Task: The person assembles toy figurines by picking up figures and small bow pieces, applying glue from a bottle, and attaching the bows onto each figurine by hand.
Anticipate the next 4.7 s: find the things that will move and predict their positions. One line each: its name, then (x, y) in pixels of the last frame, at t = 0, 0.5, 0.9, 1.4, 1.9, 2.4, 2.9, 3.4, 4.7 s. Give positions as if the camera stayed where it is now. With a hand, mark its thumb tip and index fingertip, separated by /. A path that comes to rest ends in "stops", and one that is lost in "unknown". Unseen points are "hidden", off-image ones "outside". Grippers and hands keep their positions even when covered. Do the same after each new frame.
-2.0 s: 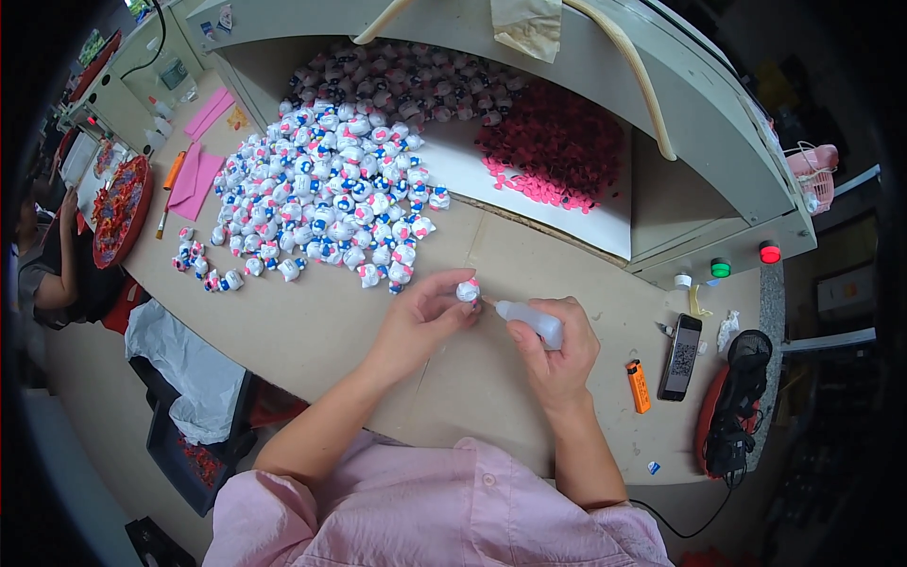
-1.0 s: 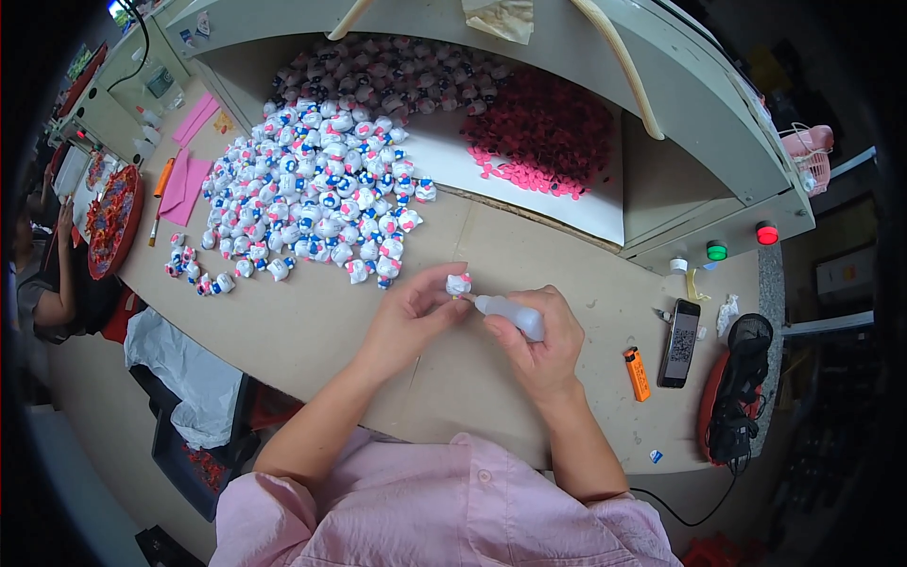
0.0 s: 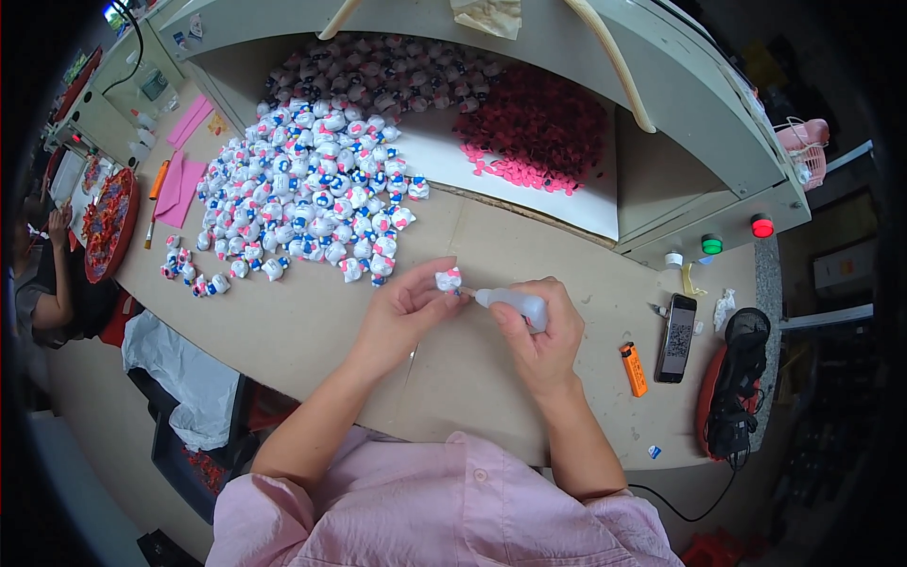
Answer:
small translucent glue bottle: (516, 305) (541, 169) (562, 196) (516, 282) (522, 296) (517, 292) (509, 297) (510, 297) (515, 308)
white cat figurine: (448, 281) (451, 276) (451, 274) (453, 277) (461, 285) (463, 289) (469, 293) (471, 301) (289, 278)
small pink bow piece: hidden hidden (530, 207) (474, 281) (476, 297) (472, 296) hidden hidden hidden
left hand: (451, 298)/(452, 263) (455, 295)/(454, 265) (452, 292)/(455, 259) (453, 295)/(457, 261) (460, 304)/(460, 269) (461, 307)/(463, 272) (456, 301)/(465, 272) (454, 304)/(473, 287) (292, 291)/(278, 269)
right hand: (488, 307)/(514, 295) (522, 175)/(534, 174) (530, 200)/(534, 206) (481, 291)/(486, 284) (494, 296)/(492, 291) (481, 299)/(482, 294) (473, 305)/(481, 287) (470, 311)/(478, 292) (479, 316)/(477, 308)

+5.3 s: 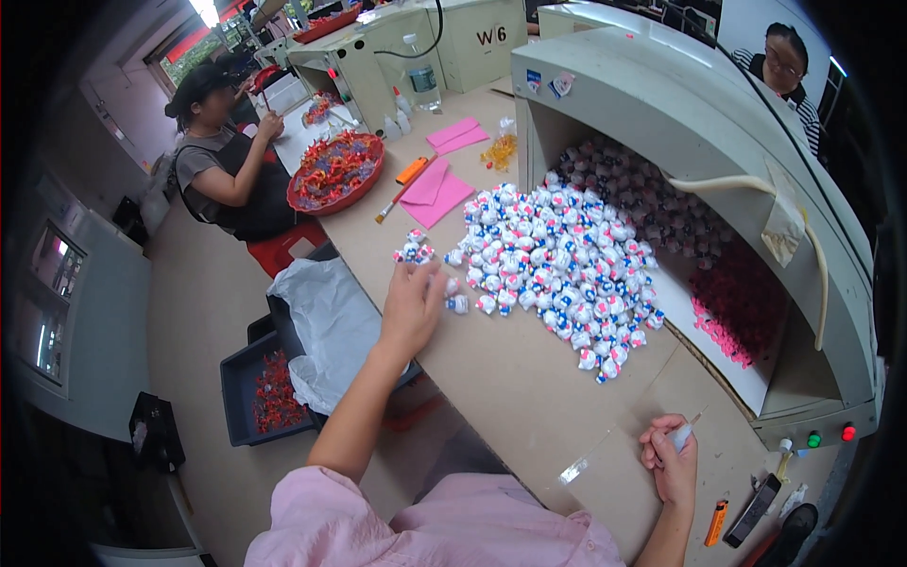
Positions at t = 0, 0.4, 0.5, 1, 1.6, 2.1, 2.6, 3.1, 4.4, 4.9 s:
small translucent glue bottle: (679, 437) (680, 434) (682, 431) (678, 441) (676, 446) (678, 431) (706, 431) (705, 434) (685, 445) (687, 447)
white cat figurine: hidden hidden hidden hidden hidden hidden (684, 340) (647, 390) (650, 401) (650, 400)
left hand: (444, 283)/(434, 274) (441, 276)/(431, 257) (432, 261)/(426, 244) (478, 290)/(469, 262) (624, 398)/(638, 349) (642, 327)/(645, 307) (692, 361)/(697, 343) (644, 404)/(656, 378) (648, 417)/(658, 387) (646, 416)/(656, 387)
right hand: (655, 434)/(657, 425) (661, 429)/(664, 420) (664, 427)/(666, 418) (685, 423)/(678, 413) (687, 425)/(674, 415) (659, 431)/(675, 415) (691, 433)/(690, 427) (715, 432)/(707, 432) (663, 443)/(692, 435) (665, 442)/(693, 436)

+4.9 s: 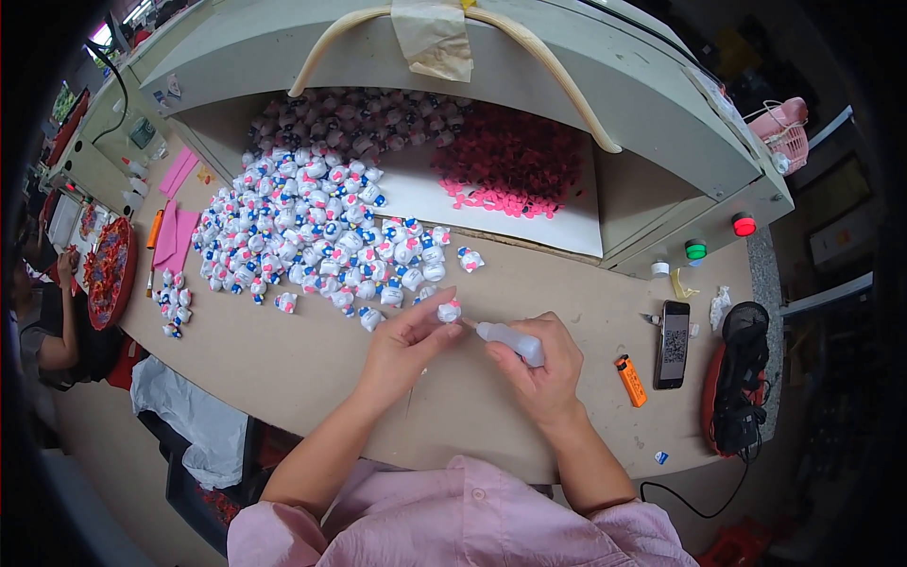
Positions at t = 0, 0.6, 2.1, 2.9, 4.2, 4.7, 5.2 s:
small translucent glue bottle: (513, 342) hidden (541, 273) (503, 204) (518, 320) (510, 329) (510, 325)
white cat figurine: (449, 310) (444, 310) (448, 306) (452, 294) (442, 301) (462, 318) (463, 327)
small pink bow piece: hidden hidden hidden hidden (478, 312) (466, 328) (464, 331)
left hand: (452, 329)/(451, 292) (446, 327)/(450, 294) (449, 323)/(448, 295) (452, 311)/(455, 283) (439, 319)/(441, 285) (457, 335)/(458, 307) (455, 341)/(459, 315)

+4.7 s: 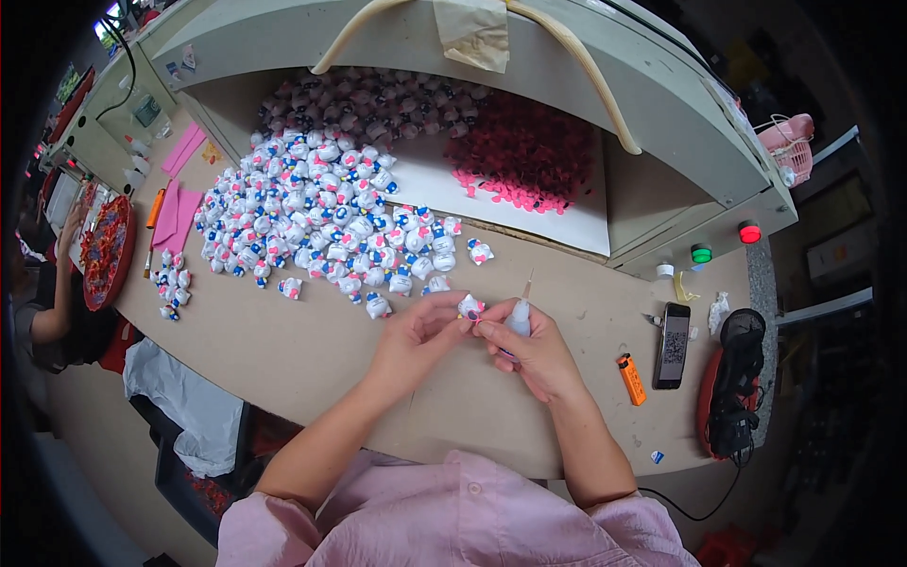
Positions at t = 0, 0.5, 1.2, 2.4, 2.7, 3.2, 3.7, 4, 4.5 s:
small translucent glue bottle: (517, 320) (517, 317) (509, 326) (543, 318) (519, 332) (513, 331) stops
white cat figurine: (469, 308) (469, 317) (469, 326) (230, 287) stops
left hand: (464, 324)/(465, 297) (462, 330)/(466, 305) (451, 329)/(460, 318) (452, 321)/(454, 289) (452, 320)/(450, 283) (453, 323)/(451, 286) (456, 324)/(455, 289) (451, 324)/(451, 291) (451, 325)/(450, 295)
right hand: (485, 325)/(487, 322) (482, 326)/(495, 314) (468, 338)/(476, 319) (542, 311)/(542, 307) (492, 337)/(520, 315) (481, 342)/(513, 315) stops

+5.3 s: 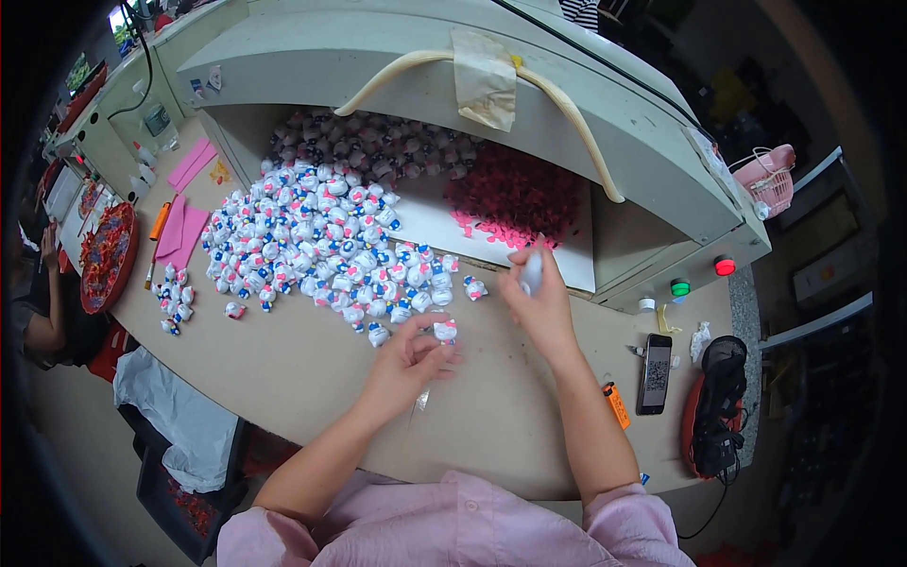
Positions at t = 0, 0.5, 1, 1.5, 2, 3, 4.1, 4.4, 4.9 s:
small translucent glue bottle: (531, 272) (512, 265) (514, 359) (505, 354) (499, 361) (520, 375) (536, 354) (525, 358) (509, 375)
white cat figurine: (445, 330) (437, 325) (456, 340) (461, 351) (461, 356) hidden (203, 325) stops
white cat figurine: hidden hidden hidden hidden hidden hidden (457, 337) (432, 332) (449, 338)
left hand: (448, 349)/(446, 320) (440, 343)/(439, 312) (451, 358)/(450, 329) (452, 370)/(455, 340) (451, 363)/(458, 345) (248, 319)/(239, 301) (456, 335)/(463, 313) (440, 351)/(435, 312) (454, 359)/(449, 320)
right hand: (504, 276)/(510, 268) (486, 269)/(487, 265) (482, 363)/(479, 355) (472, 361)/(483, 355) (464, 368)/(472, 351) (526, 344)/(496, 355) (546, 350)/(535, 354) (522, 354)/(527, 349) (481, 384)/(510, 358)

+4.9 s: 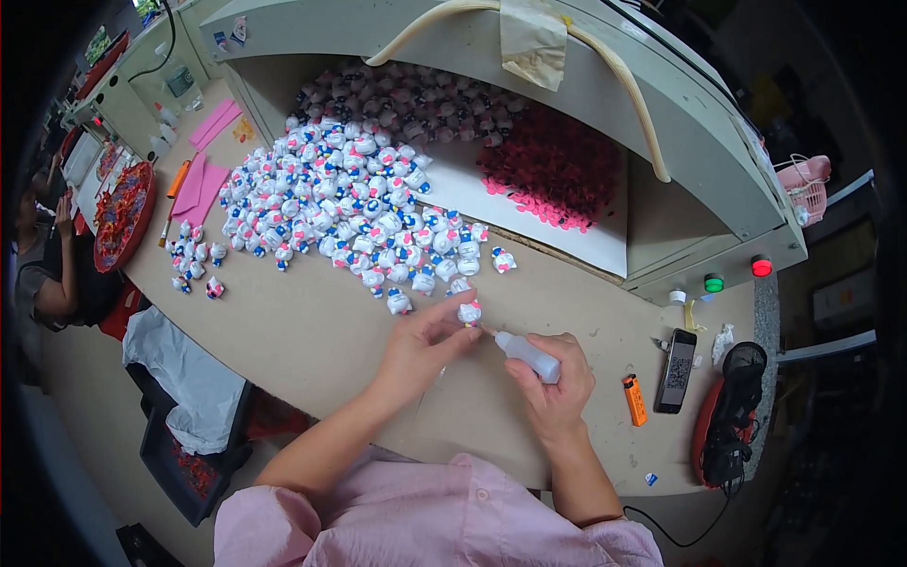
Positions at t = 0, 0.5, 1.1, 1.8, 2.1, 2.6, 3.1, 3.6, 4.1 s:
small translucent glue bottle: (530, 356) (526, 354) (525, 355) (529, 353) (528, 346) (527, 183) (507, 202) (563, 239) (523, 243)
white cat figurine: (469, 312) (470, 313) (470, 315) (467, 316) (467, 312) (475, 311) (481, 303) (494, 303) (478, 306)
left hand: (473, 334)/(471, 293) (475, 338)/(473, 296) (473, 338)/(473, 299) (471, 336)/(473, 301) (468, 333)/(471, 298) (477, 333)/(480, 297) (482, 322)/(487, 290) (496, 323)/(496, 291) (477, 326)/(479, 293)
right hand: (499, 363)/(533, 338) (500, 359)/(530, 338) (495, 362)/(527, 338) (498, 358)/(532, 336) (508, 351)/(532, 335) (514, 186)/(523, 185) (502, 212)/(508, 200) (560, 246)/(559, 229) (512, 249)/(519, 235)

